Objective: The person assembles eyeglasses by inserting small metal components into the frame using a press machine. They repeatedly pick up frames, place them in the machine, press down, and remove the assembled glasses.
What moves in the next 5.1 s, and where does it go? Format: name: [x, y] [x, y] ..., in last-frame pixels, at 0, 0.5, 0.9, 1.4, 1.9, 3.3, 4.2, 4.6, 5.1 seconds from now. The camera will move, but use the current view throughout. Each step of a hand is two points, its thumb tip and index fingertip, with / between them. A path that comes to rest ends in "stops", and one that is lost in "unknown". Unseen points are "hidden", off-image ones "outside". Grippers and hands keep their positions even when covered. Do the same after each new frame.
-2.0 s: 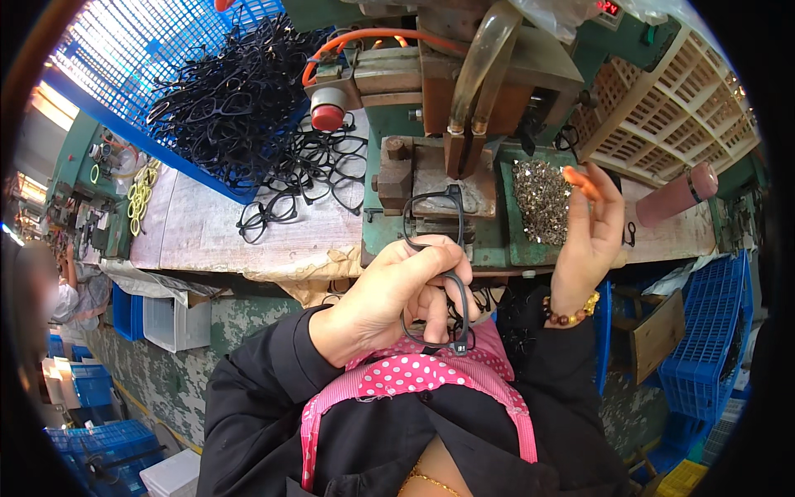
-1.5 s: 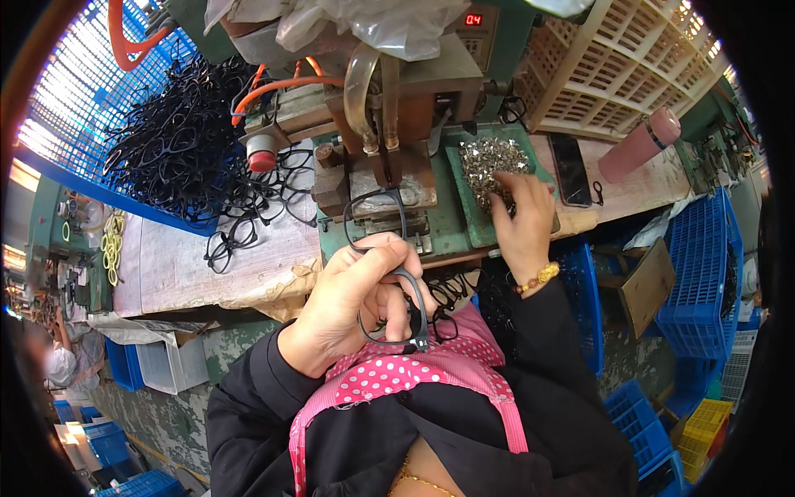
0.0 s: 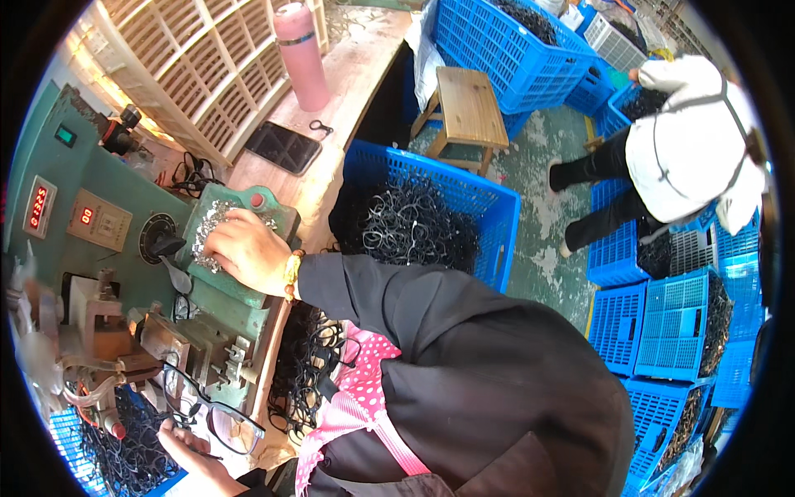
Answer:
black eyeglass frame: hidden hidden [156, 437] [124, 426] [257, 362] [279, 326] hidden hidden hidden
black eyeglass frame: hidden hidden hidden hidden [162, 473] [182, 454] [124, 459] [106, 447] [107, 446]
small metal hinge: hidden hidden [178, 320] [159, 343] hidden hidden hidden hidden hidden
small metal hinge: hidden hidden hidden hidden hidden hidden [177, 308] [167, 337] [163, 335]
left hand: [156, 429]/[165, 418] [191, 431]/[198, 422] [133, 443]/[141, 425] [98, 434]/[109, 409] [207, 381]/[242, 387] [169, 442]/[168, 436] [125, 436]/[137, 418] [102, 426]/[112, 402] [102, 421]/[112, 400]
right hand: [222, 257]/[213, 252] [228, 255]/[219, 250] [185, 318]/[169, 302] [163, 346]/[140, 308] [223, 213]/[209, 189] [250, 239]/[245, 232] [187, 311]/[180, 308] [173, 343]/[157, 312] [164, 340]/[150, 304]

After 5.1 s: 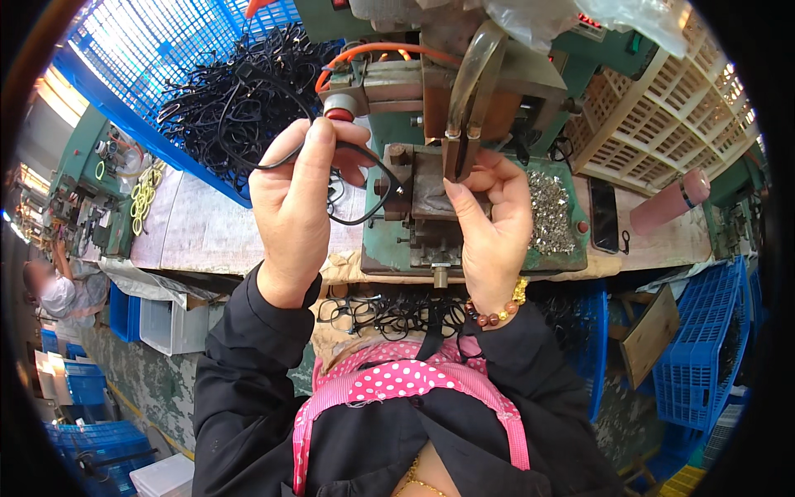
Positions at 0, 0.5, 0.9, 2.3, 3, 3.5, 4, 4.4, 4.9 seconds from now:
black eyeglass frame: [311, 147] [395, 233] [308, 135] [442, 273] [440, 272] [440, 272] hidden hidden hidden
black eyeglass frame: hidden [301, 216] [301, 216] [301, 216] [291, 208] [295, 214] [265, 172] [295, 157] [321, 217]
small metal hinge: hidden hidden hidden hidden hidden hidden [486, 191] [453, 189] [448, 185]
left hand: [320, 125]/[357, 136] [394, 197]/[416, 223] [317, 123]/[352, 138] [456, 252]/[465, 284] [324, 199]/[329, 192] [301, 225]/[300, 230] [270, 203]/[290, 186] [329, 150]/[333, 130] [377, 204]/[388, 185]
right hand: [448, 184]/[474, 156] [463, 204]/[477, 164] [471, 198]/[478, 162] outside [527, 229]/[532, 226] [540, 223]/[537, 213] [489, 201]/[493, 192] [450, 197]/[470, 168] [455, 191]/[478, 153]

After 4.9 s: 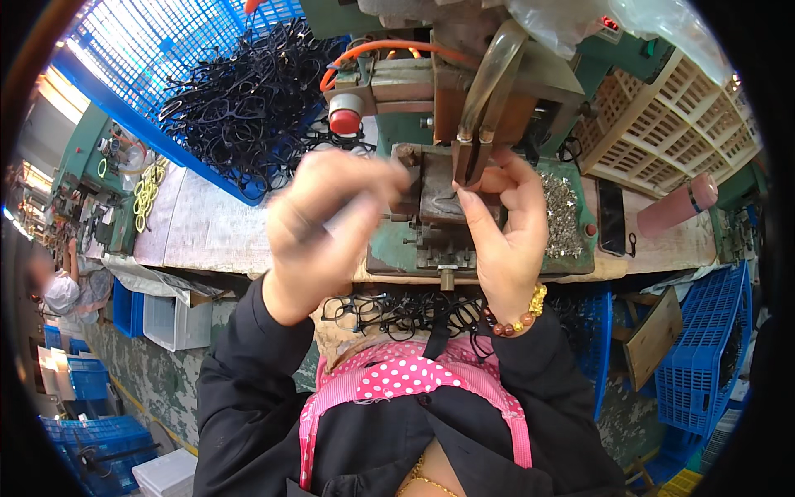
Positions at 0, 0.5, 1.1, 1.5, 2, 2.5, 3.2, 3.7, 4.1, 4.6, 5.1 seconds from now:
black eyeglass frame: [325, 224] [445, 272] [442, 274] [446, 274] [444, 276] [444, 276] hidden hidden hidden hidden hidden
black eyeglass frame: hidden [306, 229] [306, 229] [306, 229] [306, 229] [291, 235] [328, 242] stops
black eyeglass frame: hidden [302, 209] [302, 209] [302, 209] [302, 209] [302, 209] [279, 199] [307, 134] [406, 274] [443, 273] [438, 273]
small metal hinge: hidden hidden hidden hidden hidden hidden [514, 205] [455, 187] [455, 185] hidden hidden
left hand: [383, 207]/[395, 187] [441, 285]/[475, 255] [443, 284]/[469, 255] [442, 285]/[471, 256] [384, 262]/[413, 236] [311, 235]/[297, 216] [293, 197]/[286, 198] [341, 156]/[327, 125] [412, 238]/[431, 225] [446, 287]/[469, 262] [341, 249]/[330, 219]
right hand: [463, 191]/[487, 152] [582, 208]/[588, 190] [694, 464]/[654, 480] [660, 480]/[634, 466] [570, 255]/[579, 236] [546, 230]/[544, 221] [516, 216]/[517, 204] [454, 193]/[480, 159] [462, 190]/[490, 149] [563, 216]/[570, 197] [541, 216]/[542, 208]

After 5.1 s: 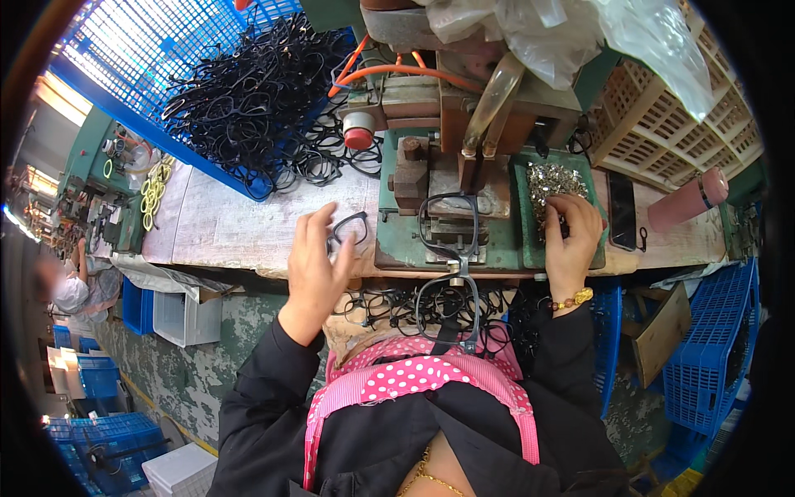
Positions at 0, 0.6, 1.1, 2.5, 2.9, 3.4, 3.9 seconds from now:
black eyeglass frame: [342, 234] [329, 221] [345, 236] [453, 269] stops
black eyeglass frame: hidden hidden hidden hidden hidden [335, 157] [336, 223]
left hand: [350, 243]/[339, 213] [339, 224]/[341, 218] [336, 230]/[349, 235] [463, 249]/[478, 279] [466, 247]/[478, 278] [354, 163]/[356, 149] [312, 202]/[320, 208]
right hand: [552, 210]/[553, 202] [562, 211]/[562, 202] [550, 211]/[554, 198] [581, 200]/[591, 178] [546, 216]/[551, 210] [547, 211]/[550, 208] [559, 214]/[565, 212]

